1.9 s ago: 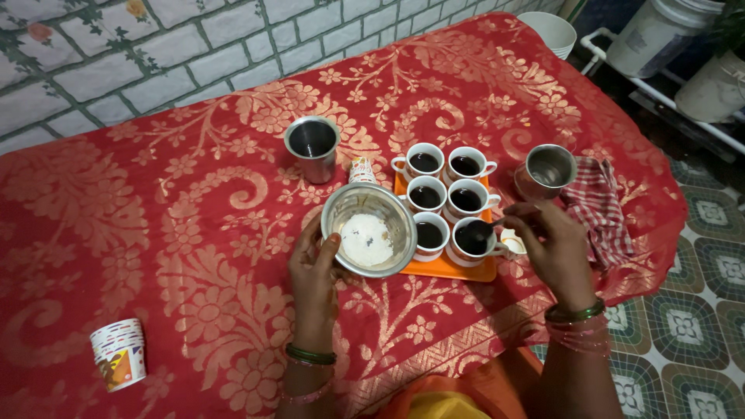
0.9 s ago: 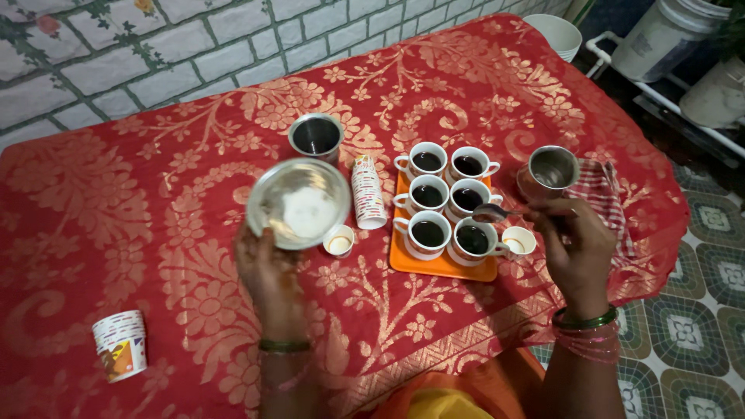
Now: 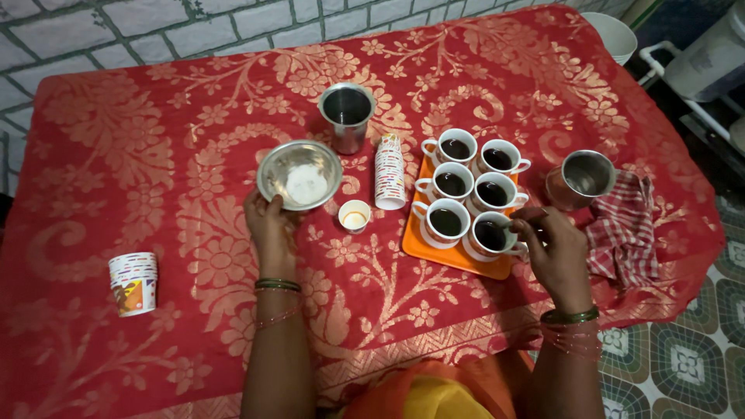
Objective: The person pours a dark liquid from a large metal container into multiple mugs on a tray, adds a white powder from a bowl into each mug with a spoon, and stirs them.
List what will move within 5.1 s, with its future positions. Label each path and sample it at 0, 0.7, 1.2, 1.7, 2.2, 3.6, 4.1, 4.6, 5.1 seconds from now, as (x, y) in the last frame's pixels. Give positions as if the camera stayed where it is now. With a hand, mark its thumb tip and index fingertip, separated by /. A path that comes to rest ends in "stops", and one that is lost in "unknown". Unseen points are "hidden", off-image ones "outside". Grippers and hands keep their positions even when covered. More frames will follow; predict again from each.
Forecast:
steel bowl of white powder: (299, 175) (319, 194) stops
small paper cup: (354, 216) (354, 216) (364, 222) (378, 225) stops
left hand: (277, 196)/(261, 186) (292, 192)/(267, 175) (363, 239)/(361, 228) (378, 242)/(374, 241) (357, 211)/(356, 198) (492, 328)/(498, 287) stops

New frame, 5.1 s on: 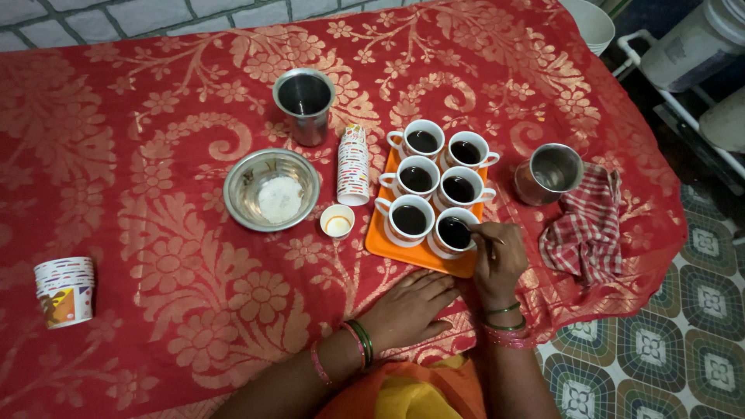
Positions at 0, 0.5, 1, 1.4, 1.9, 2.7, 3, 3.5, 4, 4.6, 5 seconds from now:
left hand: (448, 329)/(457, 290) (442, 306)/(449, 288) (443, 301)/(449, 280) (439, 299)/(447, 275) stops

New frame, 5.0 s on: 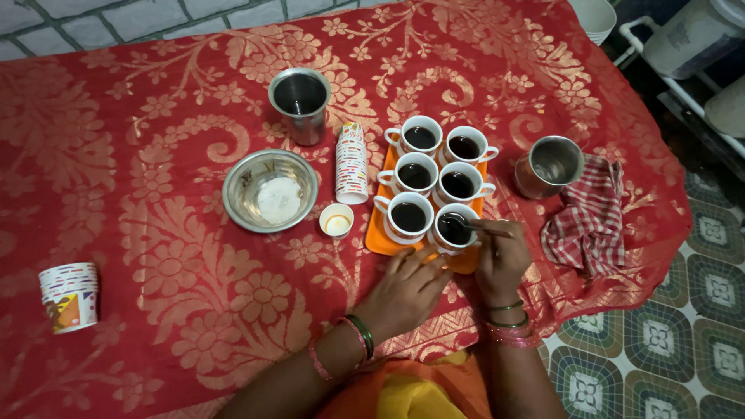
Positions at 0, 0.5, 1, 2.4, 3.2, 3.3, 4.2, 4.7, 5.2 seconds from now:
metal spoon: (480, 227) (500, 209) (428, 214) (445, 220) (428, 170) (427, 169) (426, 168) (433, 173) (451, 168)
left hand: (436, 293)/(446, 271) (388, 234)/(388, 208) (396, 240)/(386, 206) (360, 223)/(361, 193) (343, 214)/(344, 191) stops
right hand: (487, 231)/(477, 224) (510, 210)/(514, 203) (426, 217)/(433, 204) (451, 227)/(453, 219) (428, 175)/(431, 164) (426, 173)/(430, 163) (425, 173)/(428, 164) (432, 187)/(433, 173) (457, 170)/(457, 162)

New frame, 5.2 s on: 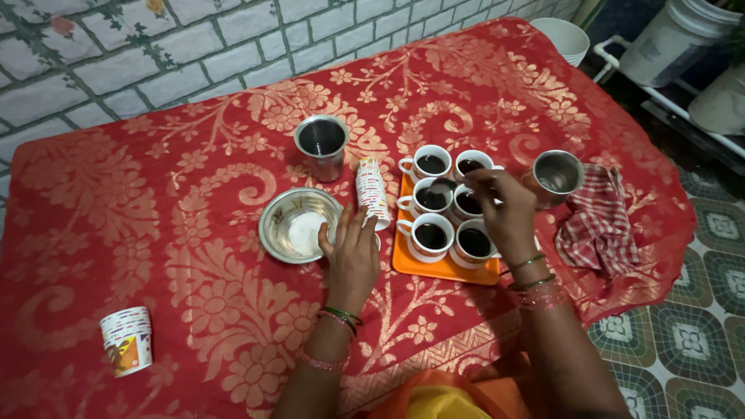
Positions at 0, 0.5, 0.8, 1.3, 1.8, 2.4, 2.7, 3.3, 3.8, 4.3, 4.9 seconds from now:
metal spoon: (468, 182) (494, 189) (489, 189) (490, 189) (484, 189) (513, 174) (500, 157) (489, 155) (492, 154) (491, 157) (454, 148)
right hand: (474, 183)/(473, 176) (499, 187)/(504, 182) (489, 190)/(493, 184) (492, 191)/(496, 187) (486, 192)/(490, 187) (533, 180)/(531, 166) (510, 158)/(506, 150) (490, 153)/(492, 150) (496, 154)/(494, 151) (498, 155)/(493, 147) (458, 146)/(460, 141)

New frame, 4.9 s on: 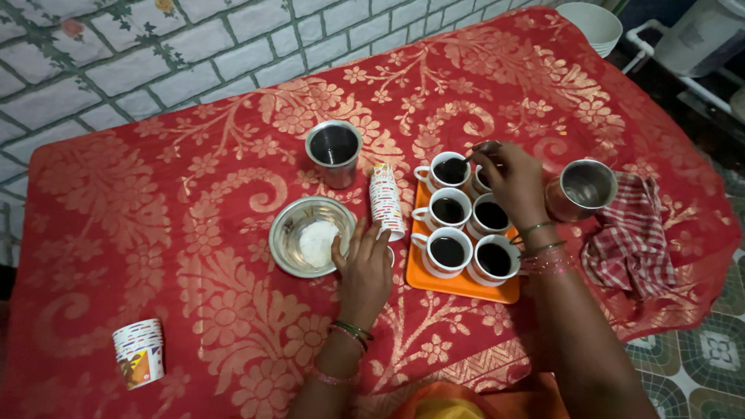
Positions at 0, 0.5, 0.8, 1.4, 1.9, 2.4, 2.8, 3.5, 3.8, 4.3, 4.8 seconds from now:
steel bowl of white powder: (313, 236) (313, 236) (313, 236) (313, 236) (313, 236) (313, 236) (313, 236) (313, 236) (317, 227) (311, 241) (237, 366)
metal spoon: (473, 156) (474, 158) (478, 163) (627, 164) (620, 180) (616, 172) (598, 165) stops
steel tumbler of dark liquid: (334, 154) (334, 154) (334, 154) (334, 154) (334, 154) (334, 154) (333, 147) (179, 257) (131, 397) outside outside
left hand: (387, 252)/(386, 231) (386, 251)/(385, 231) (379, 251)/(378, 232) (381, 257)/(380, 240) (390, 255)/(389, 238) (350, 229)/(346, 208) (335, 164)/(322, 151) (180, 299)/(160, 282) outside outside outside
right hand: (477, 156)/(479, 150) (470, 167)/(472, 161) (482, 168)/(479, 155) (653, 168)/(662, 165) (619, 177)/(628, 173) (612, 177)/(630, 172) (636, 213)/(654, 203) (370, 264)/(360, 237) (328, 207)/(320, 185) (310, 217)/(305, 204) (240, 321)/(231, 308)

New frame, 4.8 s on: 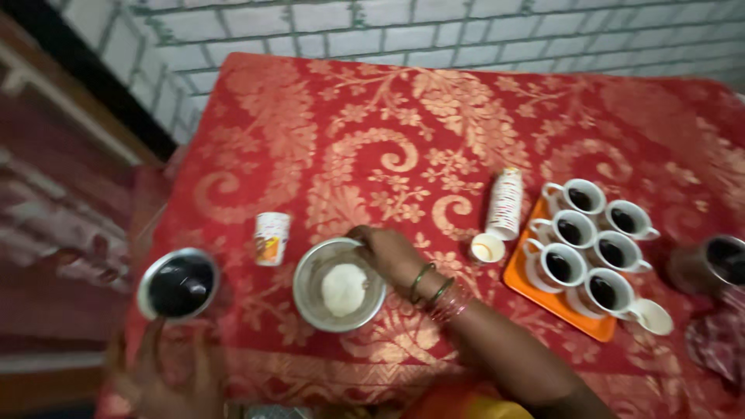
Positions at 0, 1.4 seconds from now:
steel tumbler of dark liquid: (184, 287) (234, 278)
tall stack of patterned paper cups: (504, 205) (474, 226)
left hand: (215, 323)/(180, 310) (489, 254)/(494, 222)
right hand: (356, 249)/(351, 236) (697, 301)/(700, 283)

